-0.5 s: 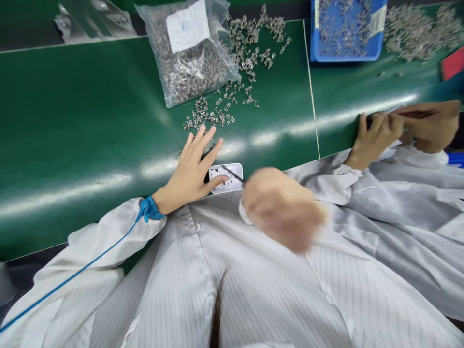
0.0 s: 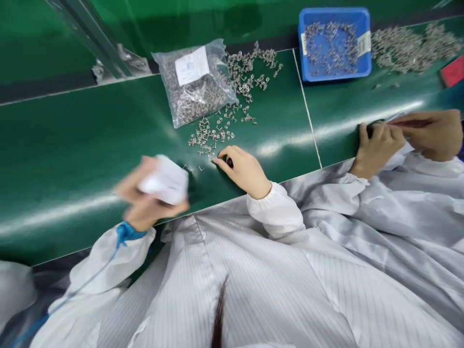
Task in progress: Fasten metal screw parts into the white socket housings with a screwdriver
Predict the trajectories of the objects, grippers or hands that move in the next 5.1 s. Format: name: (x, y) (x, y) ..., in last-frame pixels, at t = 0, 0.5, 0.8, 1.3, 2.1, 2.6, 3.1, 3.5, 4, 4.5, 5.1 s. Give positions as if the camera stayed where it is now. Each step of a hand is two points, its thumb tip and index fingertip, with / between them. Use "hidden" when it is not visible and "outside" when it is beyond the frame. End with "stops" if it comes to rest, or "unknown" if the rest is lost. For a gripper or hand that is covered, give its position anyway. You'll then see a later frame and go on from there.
white socket housing: (165, 180) (72, 167) outside outside hidden hidden hidden hidden hidden hidden hidden
black screwdriver: (229, 161) (225, 160) (227, 156) (217, 154) hidden hidden (221, 174) (219, 176) (209, 173) (204, 171) (199, 181)
right hand: (215, 158)/(220, 158) (213, 159)/(217, 159) (218, 152)/(215, 152) (215, 150)/(211, 151) (203, 174)/(185, 167) (207, 158)/(207, 156) (201, 167)/(200, 164) (205, 174)/(207, 173) (193, 166)/(186, 162) (183, 165)/(178, 163) (184, 176)/(183, 169)

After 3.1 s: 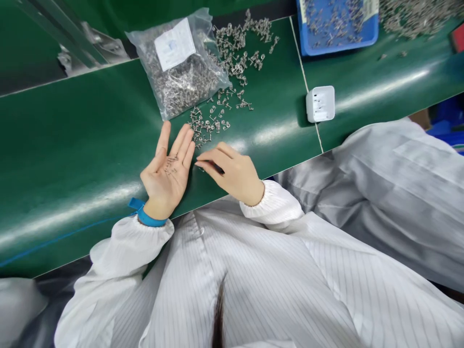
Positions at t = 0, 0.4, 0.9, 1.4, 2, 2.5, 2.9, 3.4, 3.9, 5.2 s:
black screwdriver: (218, 169) (216, 171) (206, 169) (200, 168) (196, 178) (192, 178) (191, 176) (190, 170) (191, 182) hidden
handful of small metal screw parts: (171, 165) (173, 160) (178, 170) (175, 169) (174, 169) (173, 168) (172, 167) (173, 163) (170, 175) (187, 149)
left hand: (167, 147)/(169, 119) (182, 162)/(168, 116) (163, 140)/(178, 121) (157, 140)/(185, 124) (142, 137)/(176, 120) (139, 138)/(176, 118) (139, 137)/(176, 116) (143, 141)/(174, 118) (146, 142)/(175, 121) (183, 144)/(190, 143)
right hand: (196, 165)/(195, 161) (202, 171)/(204, 169) (187, 164)/(180, 159) (176, 164)/(171, 161) (179, 175)/(178, 167) (173, 175)/(180, 169) (174, 172)/(182, 168) (176, 168)/(183, 164) (176, 176)/(180, 169) (186, 157)/(193, 144)

